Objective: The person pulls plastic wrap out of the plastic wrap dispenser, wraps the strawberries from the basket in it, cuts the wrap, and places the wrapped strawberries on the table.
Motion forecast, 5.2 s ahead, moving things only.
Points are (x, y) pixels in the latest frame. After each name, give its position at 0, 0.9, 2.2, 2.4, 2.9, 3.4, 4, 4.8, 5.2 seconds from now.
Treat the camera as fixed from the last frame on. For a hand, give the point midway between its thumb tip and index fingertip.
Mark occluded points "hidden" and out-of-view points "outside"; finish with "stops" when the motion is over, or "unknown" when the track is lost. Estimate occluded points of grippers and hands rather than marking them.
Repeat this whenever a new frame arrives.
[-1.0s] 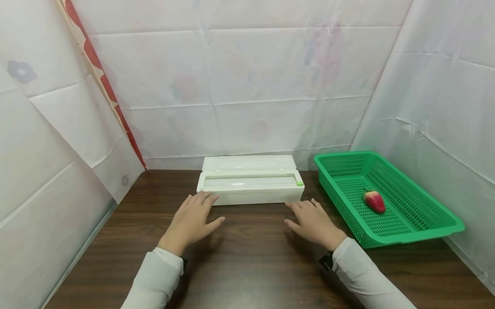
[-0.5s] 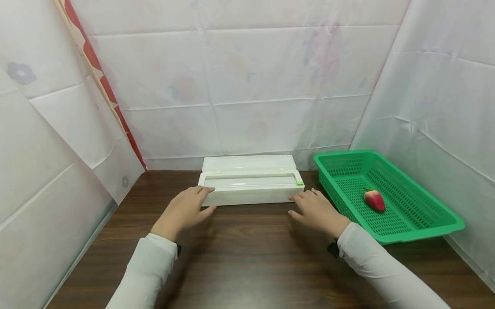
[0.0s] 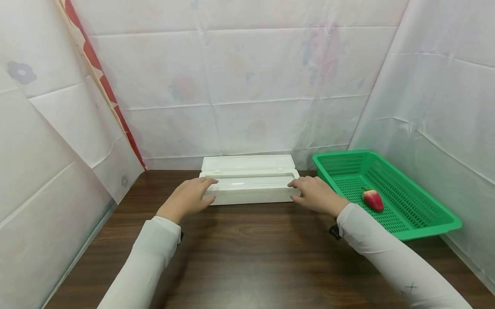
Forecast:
right hand: (284, 192) (278, 184) (279, 184) (279, 183) (280, 180) (279, 181) (280, 182) (279, 183) (280, 179)

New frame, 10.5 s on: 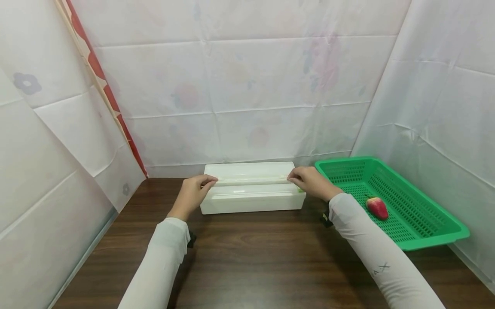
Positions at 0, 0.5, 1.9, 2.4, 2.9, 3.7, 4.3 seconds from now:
clear plastic wrap: (252, 185) (252, 183) (252, 180) (252, 179) (252, 178) stops
left hand: (209, 182) (207, 178) (206, 175) (205, 174) (204, 171) (203, 167) (203, 165)
right hand: (282, 180) (283, 176) (284, 173) (284, 171) (285, 169) (286, 165) (287, 164)

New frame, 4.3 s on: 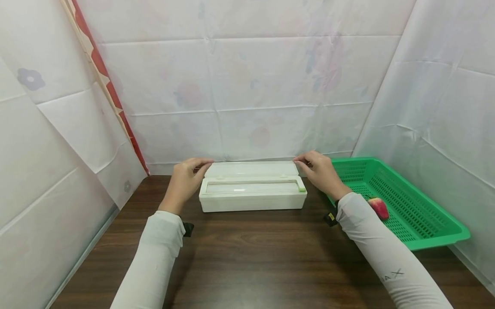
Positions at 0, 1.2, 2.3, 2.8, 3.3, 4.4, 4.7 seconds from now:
left hand: (204, 164) (203, 160) (202, 157) (202, 155) (201, 154) stops
right hand: (289, 163) (290, 161) (291, 157) (291, 155) (292, 154) stops

